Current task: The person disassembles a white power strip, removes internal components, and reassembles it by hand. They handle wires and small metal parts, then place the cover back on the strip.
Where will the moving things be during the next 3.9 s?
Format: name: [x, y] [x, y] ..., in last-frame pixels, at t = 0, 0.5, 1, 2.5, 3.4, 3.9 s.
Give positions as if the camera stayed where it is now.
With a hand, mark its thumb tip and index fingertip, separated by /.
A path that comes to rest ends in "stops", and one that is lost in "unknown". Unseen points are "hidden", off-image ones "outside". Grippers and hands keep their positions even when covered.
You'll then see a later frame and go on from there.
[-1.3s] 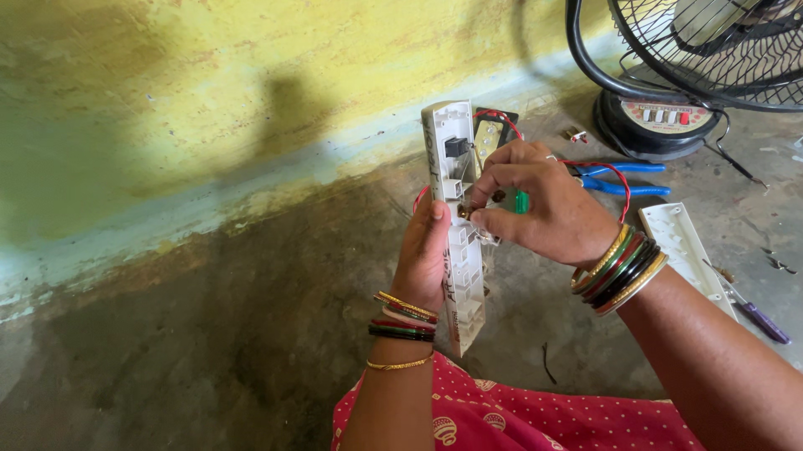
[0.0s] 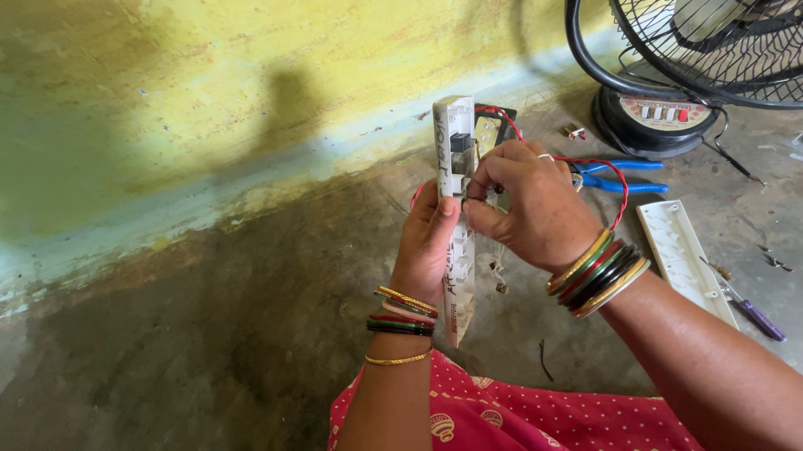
brass socket contacts with white wires: [477, 219] [481, 222] [484, 216] [487, 234] [481, 239] [477, 245]
left hand: [449, 198]/[466, 178] [444, 199]/[472, 180] [458, 196]/[482, 180] [427, 187]/[463, 178] [439, 184]/[468, 181] [442, 188]/[470, 182]
right hand: [468, 210]/[479, 198] [467, 216]/[483, 199] [481, 209]/[491, 183] [499, 204]/[489, 200] [479, 225]/[476, 211] [475, 234]/[481, 215]

